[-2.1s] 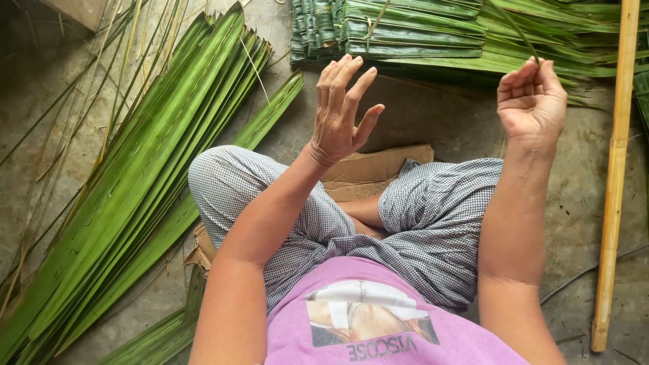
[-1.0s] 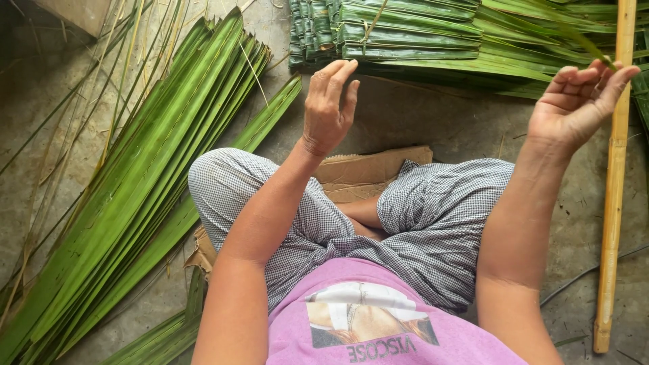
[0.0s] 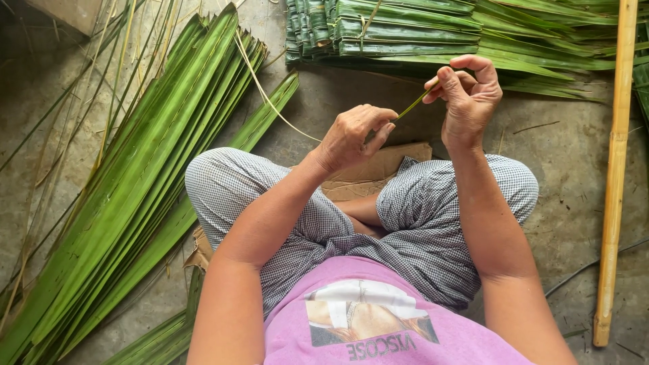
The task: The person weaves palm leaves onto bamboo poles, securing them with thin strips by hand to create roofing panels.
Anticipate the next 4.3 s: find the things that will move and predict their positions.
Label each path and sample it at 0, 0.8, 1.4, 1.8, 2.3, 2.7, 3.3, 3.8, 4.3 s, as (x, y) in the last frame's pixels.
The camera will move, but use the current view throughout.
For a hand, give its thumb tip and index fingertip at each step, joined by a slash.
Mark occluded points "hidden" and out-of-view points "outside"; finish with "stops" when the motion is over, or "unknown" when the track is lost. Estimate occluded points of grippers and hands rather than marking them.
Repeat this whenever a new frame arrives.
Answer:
thin palm strip: (304, 134) (293, 129) (294, 111) (294, 111) (297, 109) (298, 104) (289, 110) (277, 110) (276, 110)
left hand: (390, 125)/(393, 119) (378, 110)/(384, 108) (380, 106)/(391, 93) (379, 109)/(393, 104) (380, 116)/(395, 110) (382, 118)/(394, 114) (376, 104)/(380, 107) (370, 112)/(370, 121) (376, 111)/(372, 100)
right hand: (441, 67)/(453, 66) (416, 71)/(419, 68) (376, 107)/(378, 113) (380, 124)/(383, 128) (382, 134)/(390, 136) (385, 132)/(392, 136) (386, 106)/(387, 91) (378, 111)/(376, 110) (382, 106)/(380, 108)

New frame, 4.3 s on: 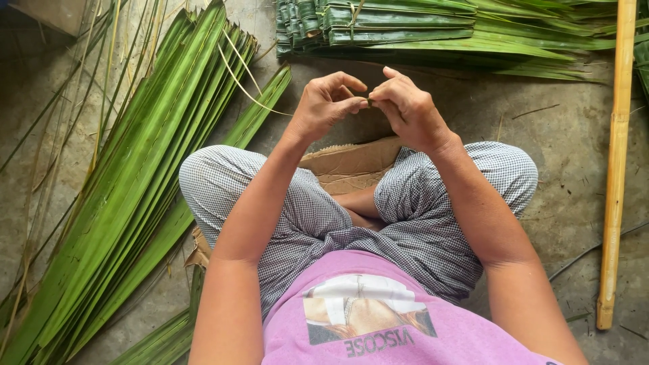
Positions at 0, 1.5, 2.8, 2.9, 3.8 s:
thin palm strip: (267, 107) (278, 99) stops
left hand: (369, 104)/(365, 92) (355, 80)/(357, 84) (357, 74)/(357, 75) (355, 73)/(355, 73) (367, 94)/(369, 75)
right hand: (374, 99)/(373, 101) (382, 81)/(380, 54) (382, 77)/(394, 39) (382, 74)/(393, 37) (365, 90)/(372, 109)

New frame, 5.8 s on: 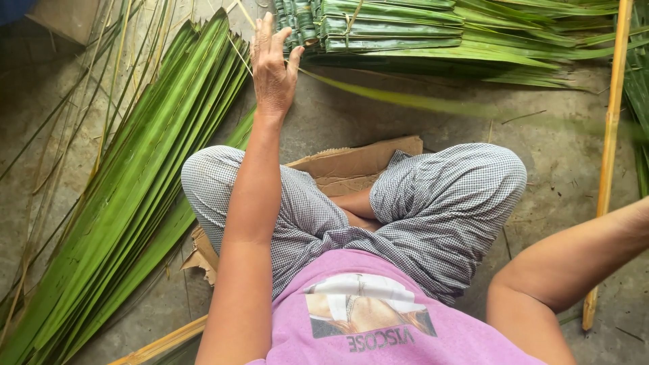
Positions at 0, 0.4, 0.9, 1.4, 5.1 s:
thin palm strip: (367, 53) (309, 39) (312, 103) (427, 77) (313, 63)
left hand: (298, 47)/(292, 30) (306, 47)/(302, 23) (389, 104)/(380, 103) (373, 101)/(370, 54) (358, 140)/(367, 156)

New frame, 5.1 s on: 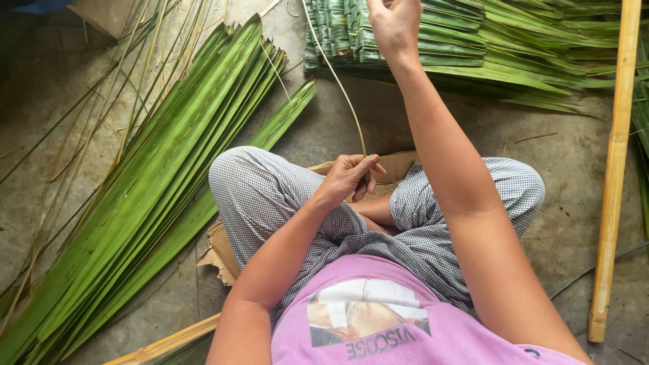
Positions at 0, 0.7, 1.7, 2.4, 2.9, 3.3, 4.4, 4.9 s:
thin palm strip: (337, 79) (320, 83) (342, 97) (350, 103) (349, 106) (353, 109) (306, 136) (306, 136)
tied bundle of woven palm panels: (467, 35) (467, 35) (462, 12) (458, 14) outside outside (328, 38) (328, 38)
left hand: (375, 155)/(382, 171) (370, 156)/(369, 178) (375, 162)/(368, 185) (379, 160)/(369, 179) (378, 165)/(367, 180) (379, 165)/(367, 178) (310, 170)/(304, 168) outside

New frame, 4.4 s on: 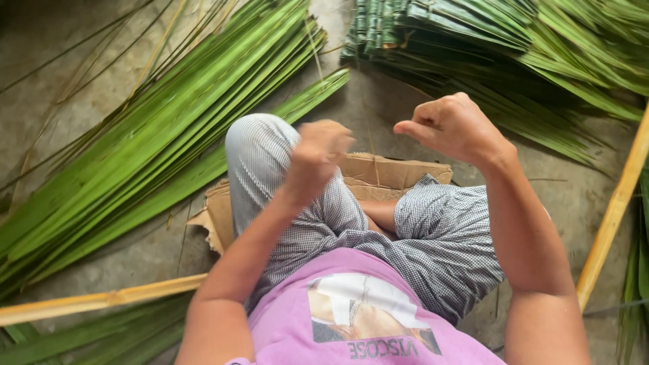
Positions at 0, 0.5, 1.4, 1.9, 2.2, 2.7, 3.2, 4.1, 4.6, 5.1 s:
split bamboo slat: (96, 301) (96, 301) (49, 259) (18, 243) outside outside outside (11, 131) (121, 67) (433, 1)
left hand: (344, 142)/(339, 138) outside (63, 238)/(66, 258) (69, 217)/(69, 224) (36, 172)/(36, 184) outside outside (147, 107)/(117, 101) (255, 84)/(222, 70) (491, 25)/outside
right hand: (410, 128)/(414, 130) (532, 333)/(522, 272) (349, 186)/(344, 161) (354, 139)/(353, 127) (356, 133)/(353, 119) (350, 136)/(347, 125) (373, 104)/(372, 95) (383, 96)/(379, 85) (387, 91)/(382, 84) (445, 128)/(409, 108)

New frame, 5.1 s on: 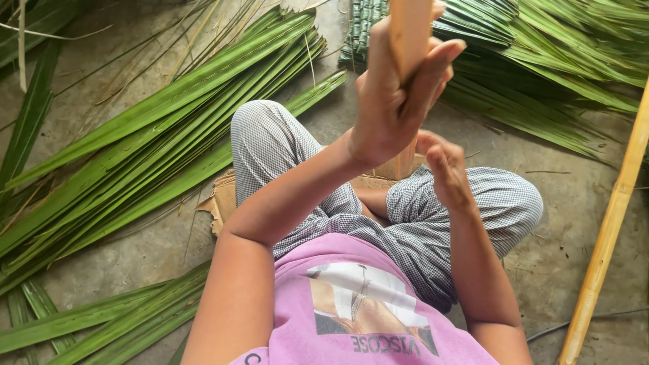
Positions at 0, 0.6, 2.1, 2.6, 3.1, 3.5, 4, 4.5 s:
split bamboo slat: (409, 41) (467, 53) hidden hidden (475, 12) (606, 68) (556, 176) (552, 179)
left hand: (447, 58)/(430, 19) (396, 17)/(413, 18) (364, 90)/(364, 86) (369, 91)/(370, 86) (369, 96)/(368, 93) (376, 99)/(375, 99) (380, 115)/(374, 112) (378, 121)/(371, 114)
right hand: (430, 148)/(401, 132) (448, 83)/(440, 103) unknown

